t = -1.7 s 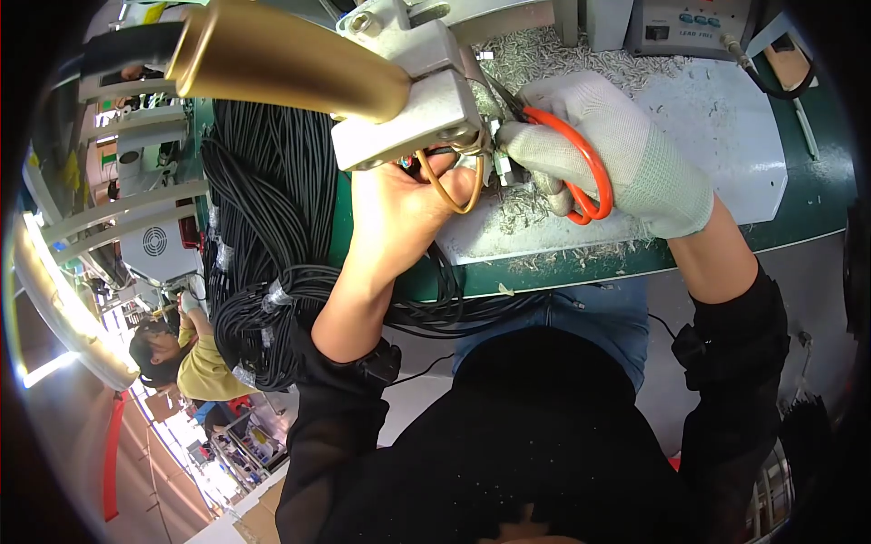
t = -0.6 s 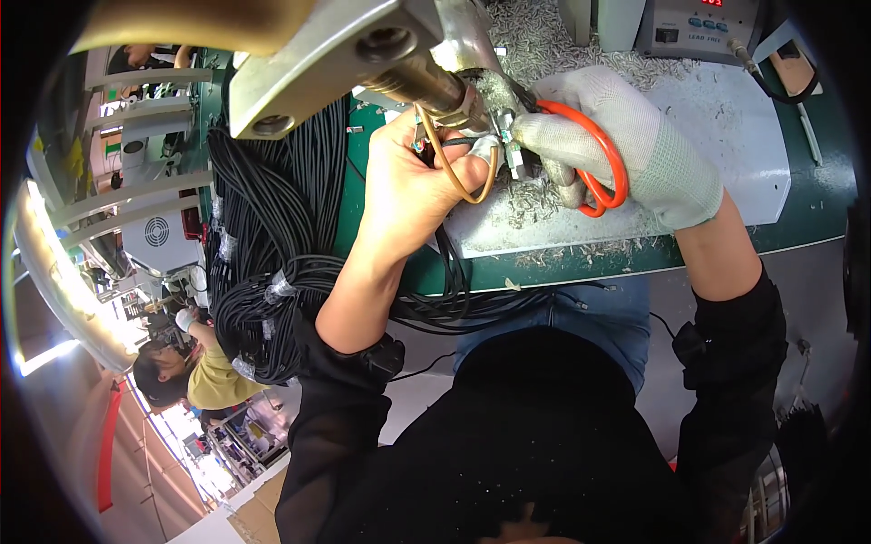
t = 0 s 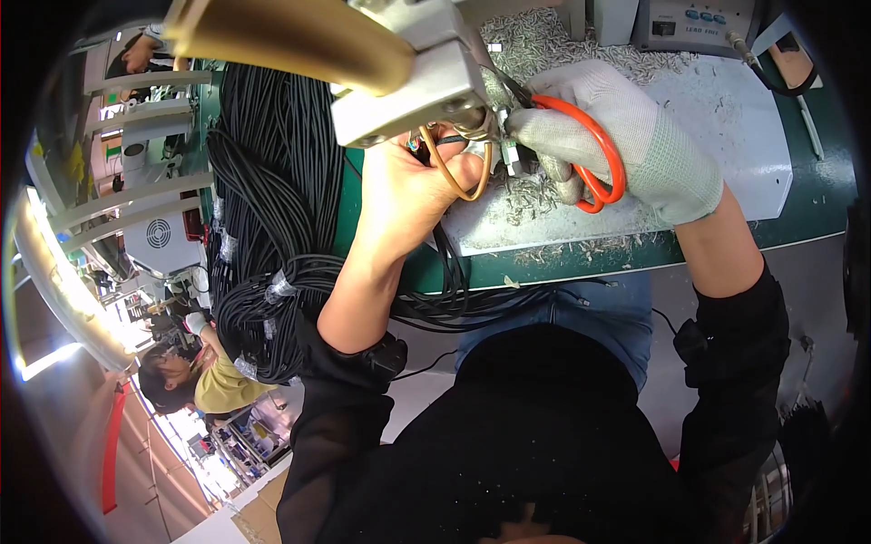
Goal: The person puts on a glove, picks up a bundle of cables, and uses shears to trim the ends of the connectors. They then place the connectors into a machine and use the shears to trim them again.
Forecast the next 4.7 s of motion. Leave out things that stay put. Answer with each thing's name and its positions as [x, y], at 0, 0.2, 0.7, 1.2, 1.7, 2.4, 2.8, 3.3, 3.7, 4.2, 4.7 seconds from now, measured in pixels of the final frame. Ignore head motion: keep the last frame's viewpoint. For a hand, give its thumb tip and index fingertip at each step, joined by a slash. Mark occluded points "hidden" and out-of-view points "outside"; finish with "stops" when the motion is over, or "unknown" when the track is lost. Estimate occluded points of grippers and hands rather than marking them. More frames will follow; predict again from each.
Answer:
orange-handled shears: [572, 122] [574, 121] [582, 282] [639, 287] [627, 327] [593, 318] [594, 333] [577, 352] [599, 346] [575, 130] [587, 148]
taped bundle of black cables: [302, 275] [302, 276] [302, 297] [317, 300] [317, 308] [311, 295] [310, 308] [299, 321] [300, 305] [294, 285] [291, 279]
left hand: [482, 159]/[472, 121] [484, 154]/[475, 125] [523, 291]/[531, 278] [543, 308]/[528, 280] [539, 315]/[545, 315] [523, 293]/[524, 271] [536, 281]/[522, 250] [532, 306]/[518, 295] [520, 282]/[511, 273] [467, 138]/[471, 144] [426, 180]/[424, 173]
right hand: [531, 130]/[535, 148] [522, 126]/[540, 150] [553, 262]/[574, 233] [592, 297]/[599, 312] [586, 323]/[594, 319] [607, 296]/[599, 265] [573, 329]/[575, 303] [560, 326]/[568, 305] [571, 336]/[566, 328] [529, 144]/[559, 158] [574, 151]/[613, 150]

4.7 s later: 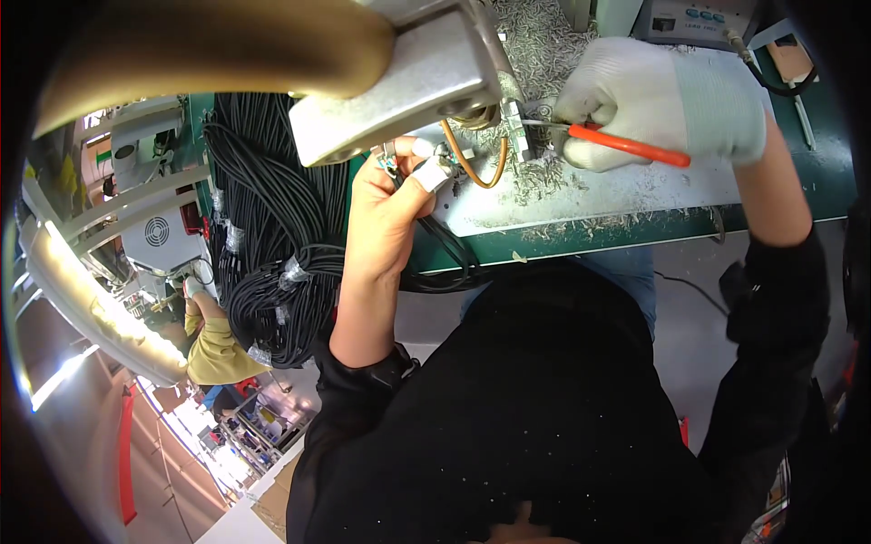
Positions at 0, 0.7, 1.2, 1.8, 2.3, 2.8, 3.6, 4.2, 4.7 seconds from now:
orange-handled shears: [596, 137] [589, 120] [576, 109] [569, 115] [579, 105] [575, 305] [650, 311] [650, 303] [620, 242]
taped bundle of black cables: [313, 264] [321, 261] [320, 266] [324, 264] [320, 256] [320, 288] [317, 317] [305, 313] [314, 282]
left hand: [442, 164]/[439, 156] [488, 133]/[485, 114] [506, 140]/[488, 111] [502, 148]/[485, 121] [473, 126]/[474, 117] [541, 299]/[552, 290] [552, 304]/[560, 298] [563, 318]/[572, 276] [516, 227]/[512, 214]
right hand: [585, 140]/[620, 140] [541, 125]/[563, 146] [527, 112]/[547, 133] [527, 128]/[545, 139] [532, 116]/[554, 125] [553, 304]/[581, 271] [602, 323]/[608, 328] [607, 300]/[605, 301] [586, 227]/[596, 237]

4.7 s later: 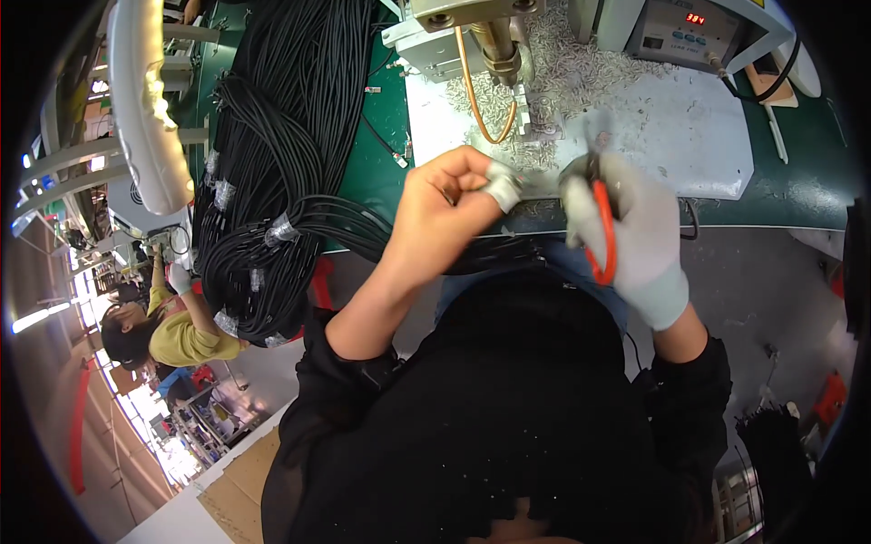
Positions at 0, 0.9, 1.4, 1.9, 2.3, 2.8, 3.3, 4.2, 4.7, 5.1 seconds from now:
orange-handled shears: [600, 204] [564, 99] [563, 97] [564, 97] [642, 181] [620, 240] [610, 273] [597, 277] [607, 265] [573, 97]
taped bundle of black cables: [313, 215] [328, 200] [328, 200] [323, 207] [319, 214] [354, 223] [352, 228] [355, 228] [339, 219] [323, 212]
left hand: [506, 192]/[503, 181] [511, 126]/[488, 104] [509, 130]/[492, 106] [505, 121]/[486, 106] [454, 178]/[454, 143] [540, 259]/[559, 208] [558, 249]/[548, 224] [565, 220]/[553, 195] [504, 198]/[500, 183] [494, 106]/[497, 94]
right hand: [570, 187]/[579, 203] [525, 92]/[541, 118] [525, 95]/[542, 123] [523, 92]/[543, 121] [609, 170]/[622, 180] [588, 239]/[587, 265] [581, 250]/[597, 226] [578, 249]/[590, 235] [581, 242]/[586, 235] [540, 92]/[546, 114]

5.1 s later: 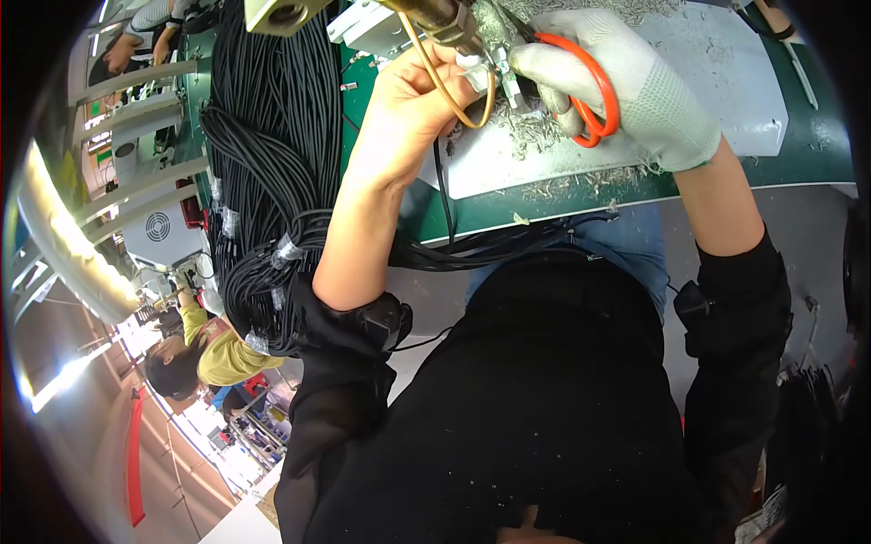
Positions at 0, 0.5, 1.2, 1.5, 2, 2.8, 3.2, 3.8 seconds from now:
orange-handled shears: [565, 54] [573, 54] [569, 55] [566, 55] [570, 55] [601, 116] [725, 138] [690, 97]
taped bundle of black cables: [306, 239] [309, 218] [310, 220] [307, 229] [307, 226] [306, 231] [310, 237] [271, 321]
left hand: [476, 80]/[477, 66] [505, 95]/[489, 63] [493, 98]/[478, 77] [494, 96]/[481, 70] [501, 94]/[480, 75] [506, 179]/[496, 144] [493, 288]/[513, 259] [353, 337]/[341, 314]
right hand: [522, 55]/[538, 79] [519, 41]/[538, 66] [518, 65]/[538, 92] [507, 59]/[541, 92] [519, 56]/[544, 89] [564, 150]/[588, 159] [678, 116]/[663, 114] [676, 59]/[662, 58]

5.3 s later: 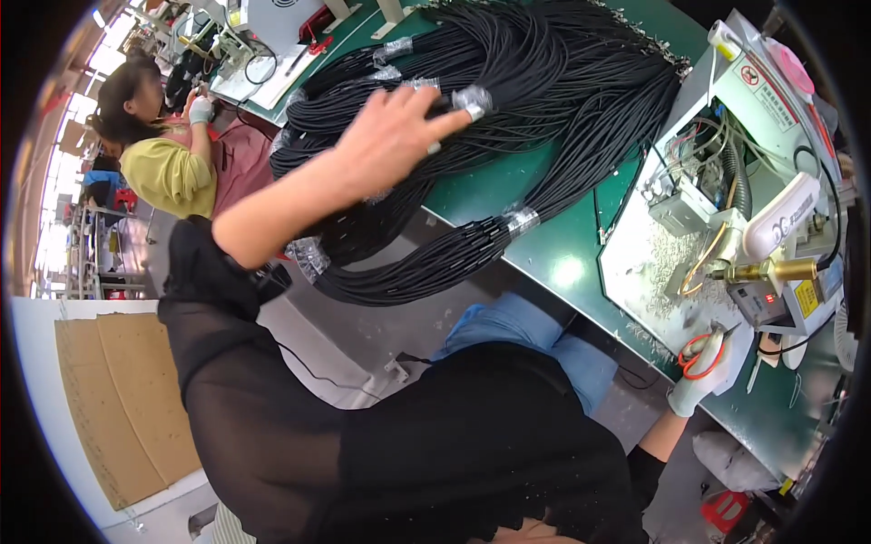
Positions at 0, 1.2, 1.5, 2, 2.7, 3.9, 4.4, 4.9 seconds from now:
orange-handled shears: [708, 350] [705, 353] [705, 355] [645, 381] [606, 233] [597, 171] [684, 444] [668, 485]
taped bundle of black cables: [521, 219] [521, 155] [510, 95] [544, 133] [566, 174] [539, 211] [584, 368] [629, 301]
left hand: [425, 138]/[459, 106] [655, 84]/[648, 96] outside [590, 100]/[595, 106] [598, 92]/[610, 114] [220, 180]/[240, 158] [550, 478]/[598, 466] [609, 436]/[631, 426]
right hand: [720, 332]/[714, 323] [721, 338]/[711, 330] [718, 339]/[713, 330] [651, 356]/[664, 346] [602, 214]/[616, 204] [603, 152]/[588, 149] [696, 438]/[693, 404] [677, 475]/[690, 454]

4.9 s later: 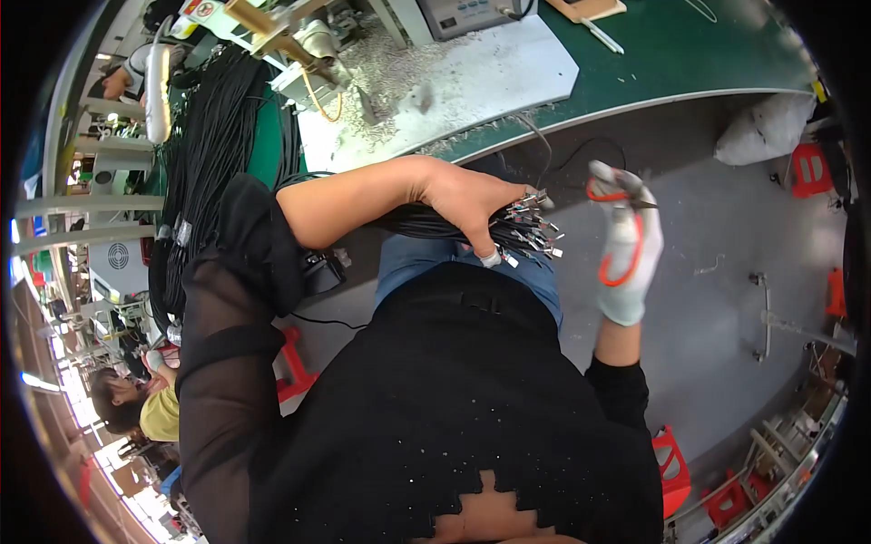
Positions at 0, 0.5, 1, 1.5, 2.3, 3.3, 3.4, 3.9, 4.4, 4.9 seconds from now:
orange-handled shears: [626, 224] [480, 235] [402, 220] [451, 229] [466, 271] [451, 170] [442, 161] [426, 185] [437, 200] [439, 198]
taped bundle of black cables: [306, 184] [275, 206] [264, 202] [248, 196] [248, 202] [255, 191] [254, 189] [259, 179] [266, 167] [265, 179]
left hand: [492, 259]/[525, 225] [467, 290]/[491, 260] [431, 280]/[449, 270] [403, 155]/[407, 155] [387, 161]/[396, 163] [402, 209]/[409, 207] [398, 202]/[403, 192] [390, 179]/[385, 166] [402, 185]/[396, 158] [396, 172]/[396, 169]
right hand: [614, 204]/[607, 171] [472, 258]/[457, 212] [382, 243]/[360, 212] [440, 203]/[426, 184] [451, 275]/[463, 277] [427, 177]/[440, 168] [411, 177]/[428, 176] [426, 172]/[421, 154] [418, 198]/[422, 182] [418, 193]/[428, 189]

